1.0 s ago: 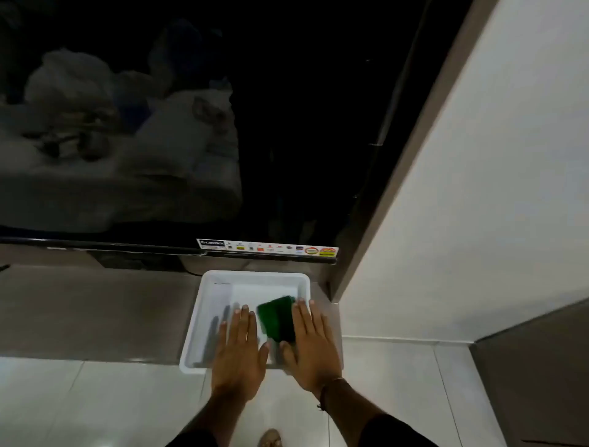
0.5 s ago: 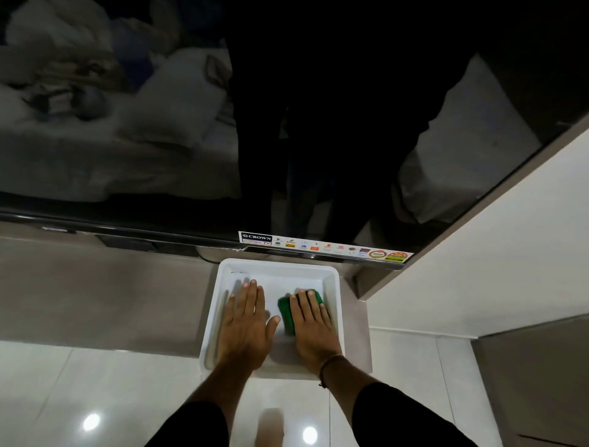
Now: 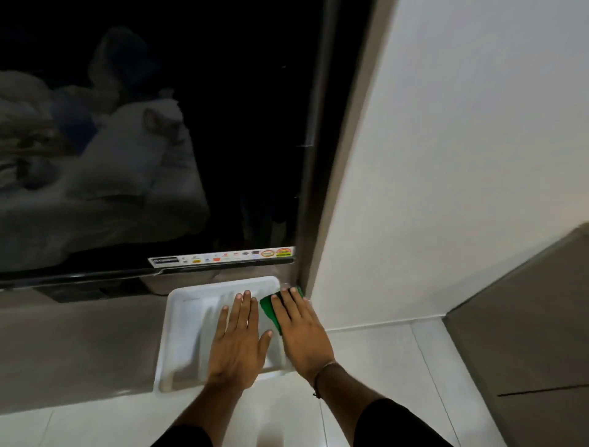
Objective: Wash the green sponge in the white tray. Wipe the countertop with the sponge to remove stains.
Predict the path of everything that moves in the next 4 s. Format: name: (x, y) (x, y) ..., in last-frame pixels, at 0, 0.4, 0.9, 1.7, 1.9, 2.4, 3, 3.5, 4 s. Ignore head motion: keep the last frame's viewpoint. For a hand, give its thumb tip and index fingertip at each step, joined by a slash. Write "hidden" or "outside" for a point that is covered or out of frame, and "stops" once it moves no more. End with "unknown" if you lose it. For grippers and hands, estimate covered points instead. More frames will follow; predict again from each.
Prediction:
green sponge: (279, 308) (491, 353) outside outside outside outside outside outside outside
left hand: (271, 327)/(252, 300) (481, 378)/(441, 320) outside outside outside outside outside outside outside
right hand: (279, 331)/(276, 297) (495, 375)/(491, 334) outside outside outside outside outside outside outside

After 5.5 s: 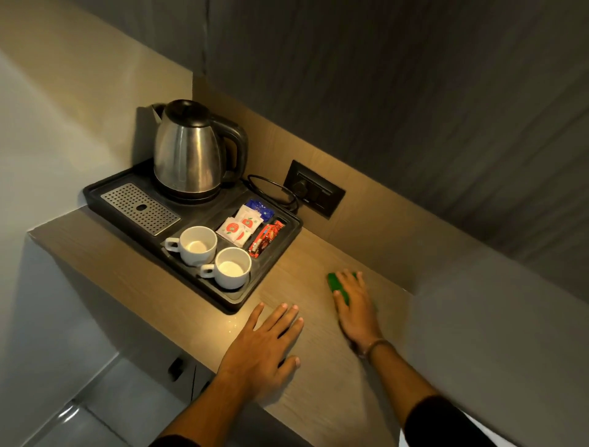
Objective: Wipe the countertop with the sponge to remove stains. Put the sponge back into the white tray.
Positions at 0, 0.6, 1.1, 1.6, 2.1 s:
green sponge: (341, 288) (341, 372) (357, 387) outside hidden
left hand: (301, 354)/(302, 316) (298, 357)/(300, 318) (299, 357)/(300, 318) outside/(126, 440) unknown
right hand: (334, 299)/(332, 278) (341, 378)/(341, 349) (346, 390)/(353, 360) outside/(234, 433) unknown

